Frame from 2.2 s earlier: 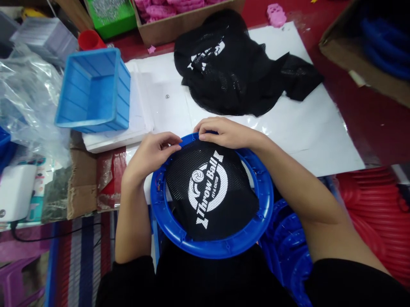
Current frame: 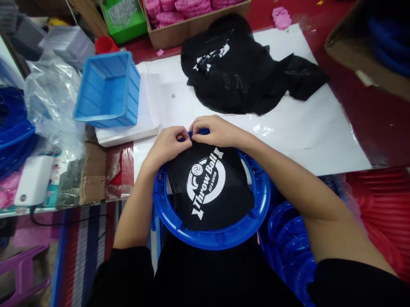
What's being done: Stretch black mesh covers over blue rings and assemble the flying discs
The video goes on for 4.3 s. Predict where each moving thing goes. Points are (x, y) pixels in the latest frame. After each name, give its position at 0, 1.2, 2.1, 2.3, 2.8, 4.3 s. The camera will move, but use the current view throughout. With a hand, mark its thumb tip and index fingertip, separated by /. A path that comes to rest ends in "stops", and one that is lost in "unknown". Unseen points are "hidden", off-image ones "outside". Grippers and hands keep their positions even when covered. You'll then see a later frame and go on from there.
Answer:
blue ring with black Throw Ball mesh cover: (211, 188) (228, 182) (239, 211) (238, 211) (238, 210) (234, 208)
left hand: (188, 142)/(187, 145) (200, 170)/(195, 166) (202, 162)/(205, 166) (202, 162)/(204, 164) (201, 164)/(205, 165) (212, 160)/(214, 160)
right hand: (195, 137)/(196, 140) (261, 157)/(263, 130) (236, 163)/(237, 165) (240, 155)/(241, 159) (237, 155)/(238, 158) (242, 155)/(243, 157)

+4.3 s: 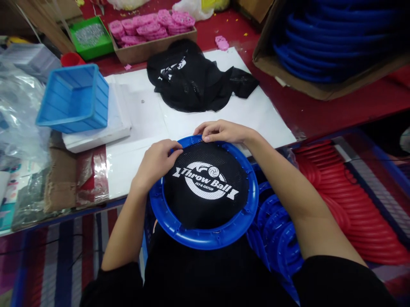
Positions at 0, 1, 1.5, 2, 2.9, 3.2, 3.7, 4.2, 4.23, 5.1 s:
blue ring with black Throw Ball mesh cover: (204, 189) (204, 191) (206, 188) (209, 186) (209, 186) (209, 185) (209, 184) (209, 185) (209, 185) (211, 182)
left hand: (181, 151)/(184, 151) (177, 148)/(179, 151) (179, 148)/(178, 151) (181, 148)/(180, 150) (179, 147)/(180, 151) (179, 147)/(181, 150) (187, 141)/(188, 145) stops
right hand: (202, 142)/(206, 145) (199, 144)/(199, 145) (205, 140)/(198, 146) (202, 138)/(198, 142) (195, 141)/(195, 144) (194, 140)/(193, 141) (193, 141)/(194, 141) (196, 139)/(195, 142) stops

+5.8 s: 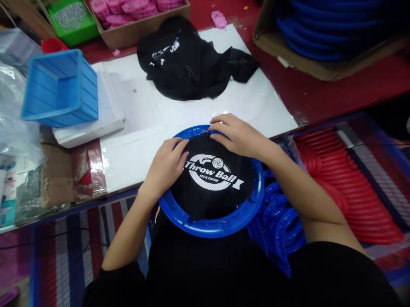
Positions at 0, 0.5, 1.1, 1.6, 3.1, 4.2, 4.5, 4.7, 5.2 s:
blue ring with black Throw Ball mesh cover: (209, 180) (192, 158) (198, 176) (198, 176) (196, 176) (192, 176) stops
left hand: (186, 154)/(190, 143) (168, 119)/(170, 116) (174, 157)/(171, 155) (168, 154)/(164, 156) (153, 150)/(161, 149) (152, 150)/(157, 150) (148, 152)/(155, 150) (148, 152)/(158, 151) (147, 154)/(162, 153)
right hand: (211, 138)/(205, 133) (220, 146)/(215, 121) (189, 146)/(181, 137) (190, 152)/(182, 144) (185, 130)/(189, 134) (184, 131)/(185, 130) (180, 130)/(184, 127) (180, 130)/(183, 128) (183, 131)/(185, 133)

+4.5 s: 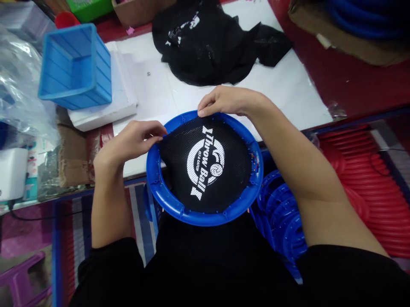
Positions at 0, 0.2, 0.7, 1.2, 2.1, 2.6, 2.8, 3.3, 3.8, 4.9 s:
left hand: (161, 139)/(168, 138) (161, 139)/(170, 138) (159, 141)/(174, 141) (171, 141)/(178, 139) (170, 133)/(174, 135) (169, 132)/(174, 134) (173, 131)/(178, 131) (177, 126)/(180, 128) (174, 137)/(179, 133) (181, 141)/(177, 144)
right hand: (195, 117)/(198, 114) (195, 117)/(198, 115) (199, 118)/(200, 120) (199, 118)/(197, 122) (188, 123)/(190, 124) (187, 125)/(191, 125) (185, 123)/(187, 125) (183, 123)/(182, 125) (198, 113)/(198, 118) (186, 116)/(184, 118)

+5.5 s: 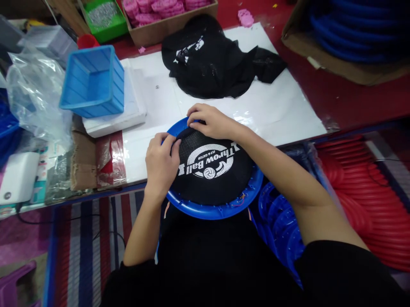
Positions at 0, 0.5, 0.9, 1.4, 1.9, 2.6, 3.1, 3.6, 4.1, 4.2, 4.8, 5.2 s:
blue ring with black Throw Ball mesh cover: (211, 166) (210, 166) (211, 165) (210, 165) (210, 166) (212, 172) (201, 178) stops
left hand: (176, 140)/(178, 143) (185, 136)/(182, 140) (189, 137)/(188, 136) (184, 139)/(187, 137) (195, 147)/(188, 140) (181, 153)/(180, 151) (181, 154)/(175, 154) (167, 142)/(170, 146) (167, 160)/(165, 158) (171, 167)/(167, 159) (174, 158)/(168, 157) (164, 150)/(165, 152)
right hand: (191, 125)/(187, 130) (190, 125)/(189, 128) (190, 122)/(189, 124) (190, 123)/(187, 129) (190, 124)/(188, 129) (204, 135)/(200, 136) (204, 136)/(204, 141) (204, 131)/(206, 135) (204, 130)/(205, 135) (204, 131)/(203, 137) (206, 149)/(208, 148) (209, 139)/(213, 138)

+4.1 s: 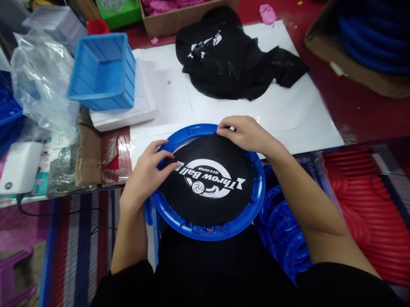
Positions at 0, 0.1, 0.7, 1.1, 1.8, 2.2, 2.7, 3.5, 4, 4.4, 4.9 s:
left hand: (177, 161)/(174, 158) (180, 168)/(176, 159) (184, 158)/(177, 157) (174, 150)/(174, 151) (173, 141)/(175, 143) (172, 140)/(174, 143) (171, 142)/(176, 140) (193, 156)/(188, 152) (184, 145)/(184, 146) (180, 140)/(184, 142) (178, 140)/(183, 142)
right hand: (218, 132)/(217, 137) (217, 133)/(216, 139) (218, 152)/(219, 150) (223, 142)/(226, 141) (224, 128)/(219, 133) (223, 128)/(220, 133) (222, 128)/(214, 132) (211, 144)/(208, 145) (209, 145)/(206, 142) (209, 129)/(205, 132) (208, 127)/(206, 129)

